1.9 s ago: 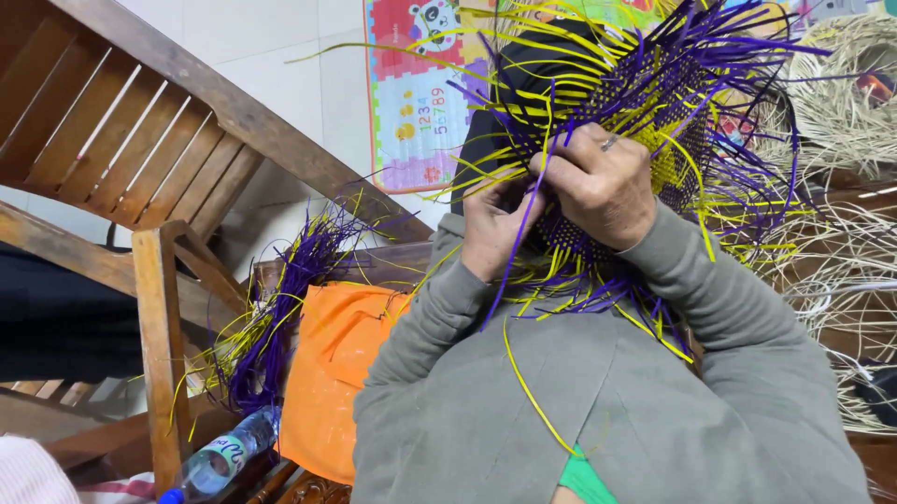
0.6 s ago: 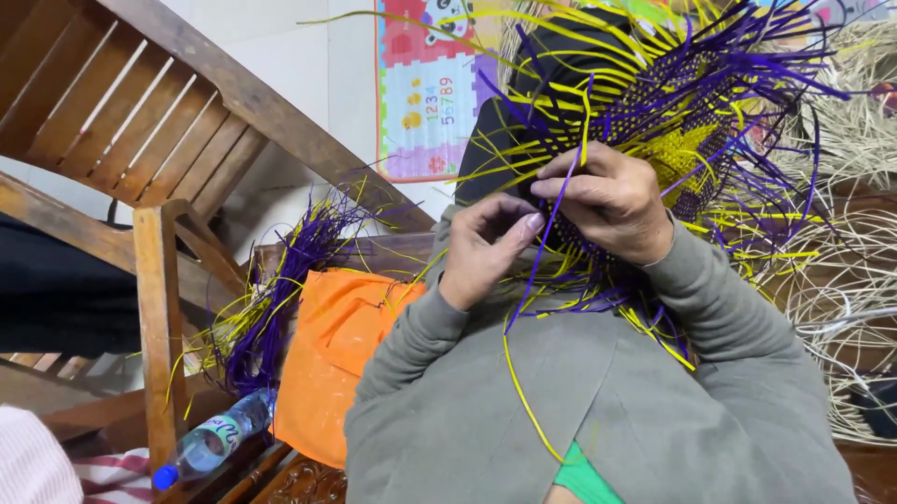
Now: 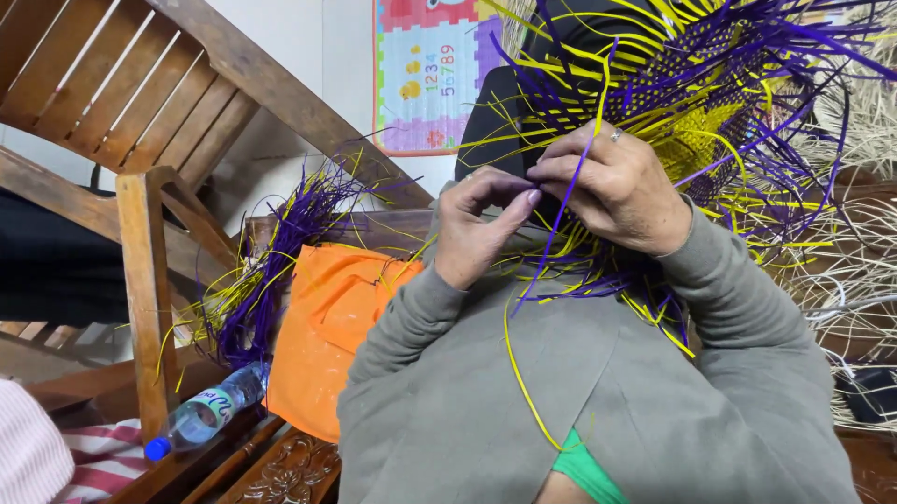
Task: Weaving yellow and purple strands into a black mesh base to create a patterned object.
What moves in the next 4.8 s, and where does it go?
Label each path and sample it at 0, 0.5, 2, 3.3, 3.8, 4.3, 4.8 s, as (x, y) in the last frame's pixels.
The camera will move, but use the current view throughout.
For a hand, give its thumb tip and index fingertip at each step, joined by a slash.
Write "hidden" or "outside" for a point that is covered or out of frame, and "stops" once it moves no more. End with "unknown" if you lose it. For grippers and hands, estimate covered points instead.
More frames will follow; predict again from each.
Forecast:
left hand: (537, 194)/(534, 184) (546, 197)/(551, 187) (550, 200)/(555, 190) (549, 190)/(553, 183) (550, 192)/(552, 186) (534, 171)/(536, 166) (550, 168)/(550, 162)
right hand: (542, 180)/(536, 175) (554, 183)/(556, 181) (553, 192)/(561, 193) (552, 184)/(557, 183) (551, 187)/(564, 187) (551, 171)/(548, 165) (557, 155)/(558, 154)

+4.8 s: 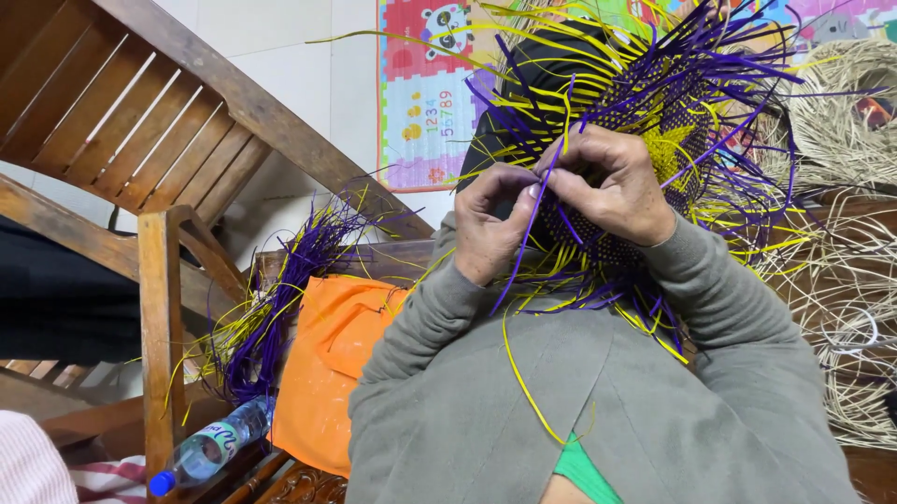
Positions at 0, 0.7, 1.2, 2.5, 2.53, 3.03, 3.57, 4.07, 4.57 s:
purple and yellow woven basket: (639, 147) (640, 150) (634, 150) (630, 140) (629, 140) (631, 137) (625, 141) (621, 156) (625, 161)
left hand: (538, 185)/(537, 179) (539, 208)/(539, 208) (529, 211)/(519, 210) (555, 179)/(556, 166) (555, 179)/(556, 170) (551, 182)/(548, 170) (546, 186)/(544, 190) (544, 179)/(545, 174) (546, 185)/(545, 181)
right hand: (544, 173)/(544, 172) (563, 145)/(561, 149) (566, 141)/(569, 146) (556, 166)/(559, 157) (553, 173)/(553, 162) (555, 175)/(576, 198) (543, 175)/(556, 194) (528, 138)/(535, 139) (747, 84)/(740, 88)

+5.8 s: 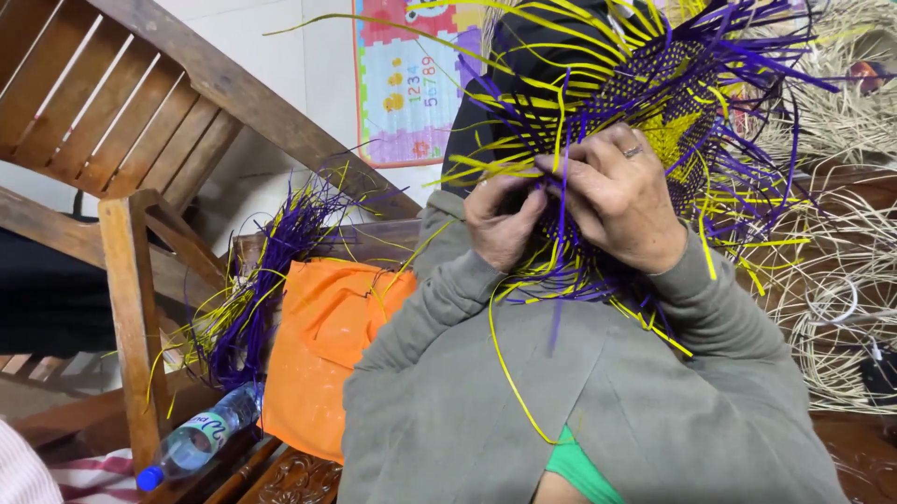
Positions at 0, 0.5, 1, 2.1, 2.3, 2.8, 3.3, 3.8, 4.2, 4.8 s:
purple and yellow woven basket: (638, 140) (642, 133) (640, 132) (658, 150) (658, 148) (650, 148) (643, 150) (643, 148) stops
left hand: (545, 183)/(536, 171) (541, 173)/(538, 165) (526, 179)/(531, 166) (551, 206)/(556, 199) (545, 205)/(550, 197) (549, 202)/(551, 199) (542, 200)/(537, 214) (552, 216)/(549, 212) (554, 214)/(548, 210) (552, 208)/(547, 205)
right hand: (552, 174)/(545, 160) (563, 182)/(556, 179) (528, 220)/(515, 211) (553, 235)/(555, 231) (558, 232)/(558, 230) (557, 244)/(557, 231) (627, 173)/(701, 108) (584, 201)/(597, 185) (570, 191)/(579, 188) (573, 182)/(581, 177)

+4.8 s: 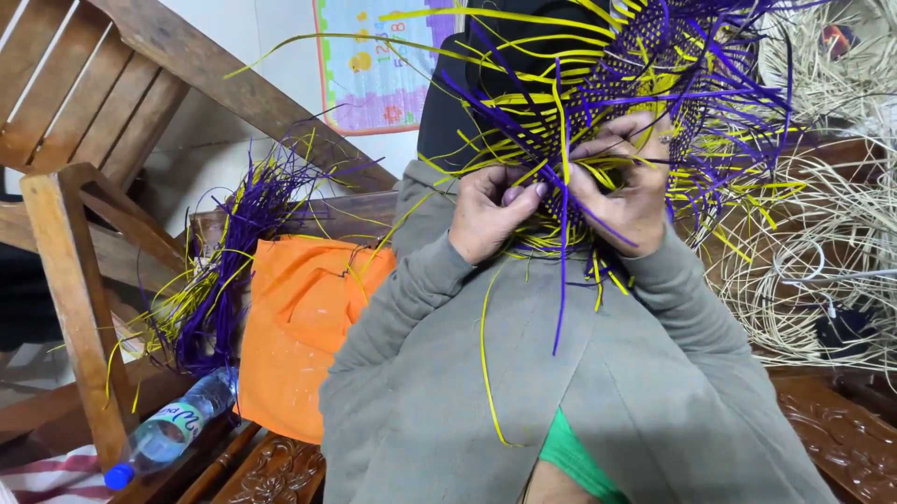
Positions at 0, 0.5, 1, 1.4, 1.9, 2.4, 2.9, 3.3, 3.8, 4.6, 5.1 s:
left hand: (541, 185)/(535, 181) (549, 192)/(538, 180) (548, 185)/(540, 173) (545, 187)/(538, 178) (550, 184)/(540, 178) (534, 175)/(536, 169) (538, 175)/(533, 180) (536, 174)/(527, 188) (531, 174)/(532, 158) (541, 160)/(542, 153) (541, 170)/(545, 165)
right hand: (567, 159)/(575, 153) (562, 169)/(569, 163) (568, 159)/(575, 156) (563, 167)/(572, 163) (558, 162)/(562, 163) (560, 156)/(567, 156) (563, 159)/(570, 157) (563, 163)/(574, 154) (669, 152)/(762, 119) (567, 170)/(558, 165) (541, 157)/(540, 159)

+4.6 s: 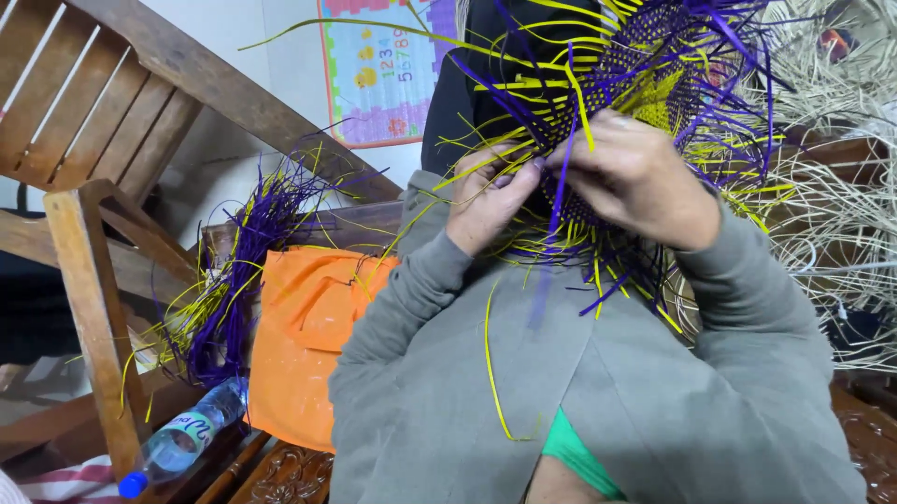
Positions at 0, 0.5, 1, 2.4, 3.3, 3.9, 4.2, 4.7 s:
left hand: (538, 162)/(539, 155) (538, 171)/(542, 166) (547, 155)/(551, 161) (517, 156)/(521, 182) (530, 160)/(531, 156) stops
right hand: (561, 169)/(552, 164) (537, 158)/(536, 159) (555, 164)/(551, 163) (558, 184)/(546, 170) (564, 169)/(557, 148) (541, 174)/(544, 165) (544, 157)/(553, 152) (570, 154)/(558, 155)

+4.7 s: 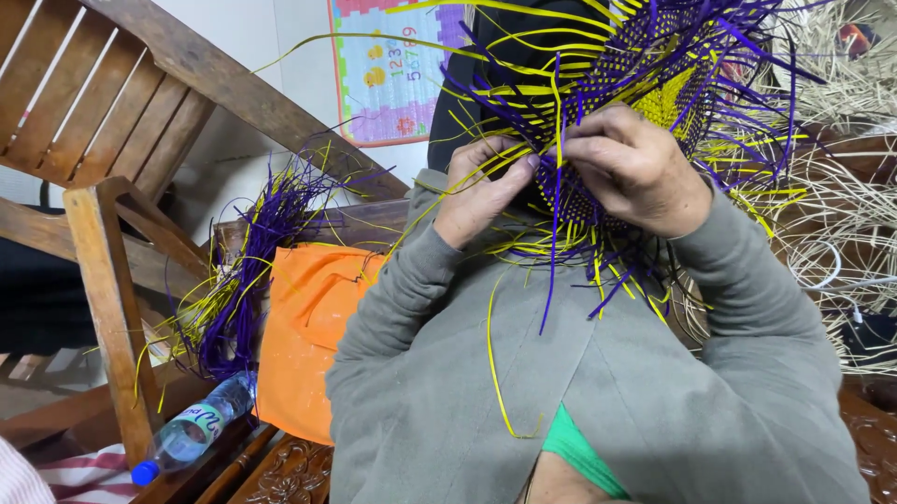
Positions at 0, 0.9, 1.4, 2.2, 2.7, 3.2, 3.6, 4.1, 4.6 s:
purple and yellow woven basket: (634, 112) (635, 113) (637, 109) (630, 115) (633, 112) (638, 110) (634, 110) (650, 104) (659, 106)
left hand: (534, 158)/(531, 160) (529, 157)/(527, 158) (531, 159)/(528, 157) (530, 153)/(525, 158) (525, 153)/(517, 162) (527, 160)/(523, 160) (540, 151)/(529, 154) (535, 153)/(516, 134) (534, 154)/(523, 142)
right hand: (573, 152)/(561, 153) (538, 139)/(544, 141) (544, 146)/(547, 144) (554, 166)/(547, 163) (561, 164)/(549, 160) (556, 153)/(542, 156) (534, 160)/(539, 144) (557, 154)/(553, 148) (564, 152)/(553, 139)

